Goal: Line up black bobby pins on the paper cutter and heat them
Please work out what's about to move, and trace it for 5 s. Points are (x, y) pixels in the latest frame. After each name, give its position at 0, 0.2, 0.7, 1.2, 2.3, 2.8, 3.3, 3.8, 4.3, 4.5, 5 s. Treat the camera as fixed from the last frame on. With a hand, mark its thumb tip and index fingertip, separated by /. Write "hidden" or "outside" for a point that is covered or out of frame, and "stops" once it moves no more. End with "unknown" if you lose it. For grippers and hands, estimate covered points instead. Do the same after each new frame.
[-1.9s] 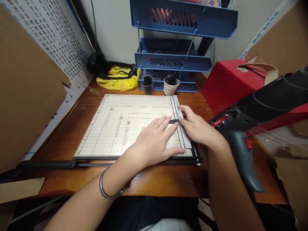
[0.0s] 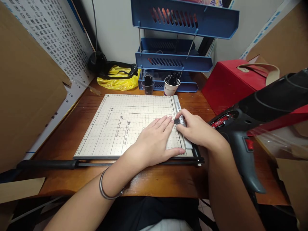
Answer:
bunch of black bobby pins: (176, 121) (176, 121) (176, 122) (172, 122) hidden hidden (162, 121) (171, 122) (164, 121) stops
left hand: (186, 152)/(173, 121) (186, 152)/(174, 121) (186, 151)/(175, 122) (187, 151)/(175, 121) (189, 153)/(173, 118) (189, 153)/(172, 120) (189, 151)/(173, 120) (186, 146)/(169, 118) (177, 148)/(160, 122) (175, 147)/(159, 121) (174, 145)/(160, 119)
right hand: (179, 124)/(177, 120) (178, 124)/(177, 121) (177, 124)/(177, 121) (183, 117)/(178, 118) (177, 117)/(176, 109) (175, 119)/(173, 107) (175, 118)/(173, 108) stops

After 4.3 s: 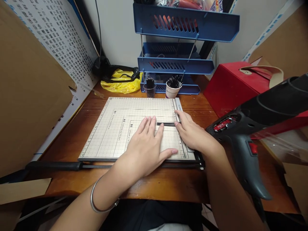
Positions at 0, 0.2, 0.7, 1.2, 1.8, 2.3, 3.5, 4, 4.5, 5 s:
black heat gun: (254, 124) (254, 124) (254, 124) (254, 124) (254, 124) (254, 124) (254, 124) (254, 124) (254, 124) (261, 119)
right hand: (176, 121)/(174, 113) (176, 121)/(174, 112) (176, 121)/(174, 113) (179, 128)/(174, 121) (180, 126)/(173, 124) (180, 126)/(173, 125) (178, 125)/(173, 125) (254, 132)/(252, 125) (266, 157)/(273, 152) (246, 141)/(243, 138)

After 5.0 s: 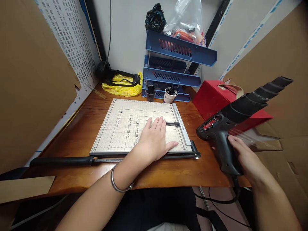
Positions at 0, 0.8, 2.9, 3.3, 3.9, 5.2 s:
bunch of black bobby pins: (171, 124) (172, 124) (181, 124) (170, 124) stops
black heat gun: (233, 119) (234, 121) hidden (243, 103) (251, 104) (252, 102)
left hand: (179, 142)/(165, 121) (183, 141)/(171, 125) (193, 138)/(179, 111) (173, 136)/(158, 119) stops

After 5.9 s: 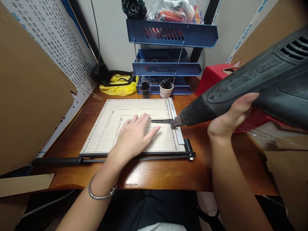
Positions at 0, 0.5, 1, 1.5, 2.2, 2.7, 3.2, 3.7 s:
black heat gun: (255, 85) (256, 88) (248, 88) (246, 88) (246, 89) (245, 90) (243, 90) (241, 88)
left hand: (159, 126)/(150, 118) (169, 131)/(161, 116) (167, 139)/(160, 118) (141, 111)/(129, 123) (167, 138)/(157, 120) (169, 139)/(157, 119) (154, 122)/(149, 123) (156, 122)/(151, 122)
right hand: (254, 97)/(236, 82) (261, 99)/(246, 82) (253, 99)/(229, 86) (248, 99)/(232, 82) (256, 99)/(235, 83) (244, 102)/(241, 79) (239, 101)/(259, 86) (237, 98)/(247, 81)

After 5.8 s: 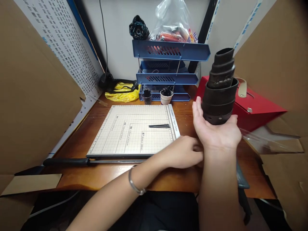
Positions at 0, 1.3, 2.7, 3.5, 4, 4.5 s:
bunch of black bobby pins: (159, 126) (163, 130) (159, 115) (161, 112) stops
black heat gun: (220, 106) (231, 104) (220, 112) stops
right hand: (234, 115)/(216, 97) (233, 105)/(201, 106) (166, 116)/(166, 118) (160, 107)/(162, 109) (158, 109)/(161, 110) (155, 111)/(158, 112)

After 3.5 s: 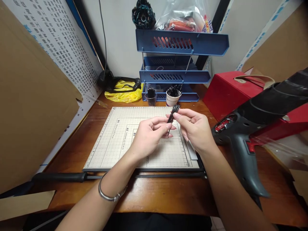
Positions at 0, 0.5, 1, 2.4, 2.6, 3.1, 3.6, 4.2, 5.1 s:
bunch of black bobby pins: (172, 119) (171, 119) (172, 119) (176, 125) (177, 125) (177, 125) (178, 124) (178, 124) (176, 123)
left hand: (174, 125)/(173, 121) (175, 124)/(174, 124) (174, 124)/(176, 124) (181, 128)/(182, 129) (182, 129)/(183, 129) (187, 131)/(180, 130) (186, 129)/(182, 130) (187, 133)/(180, 130) (182, 126)/(181, 128)
right hand: (173, 114)/(173, 115) (170, 116)/(173, 116) (168, 119)/(170, 120) (176, 121)/(176, 122) (178, 115)/(177, 118) (175, 119)/(173, 123) (172, 126)/(176, 123) (175, 118)/(174, 124) (172, 117)/(165, 120)

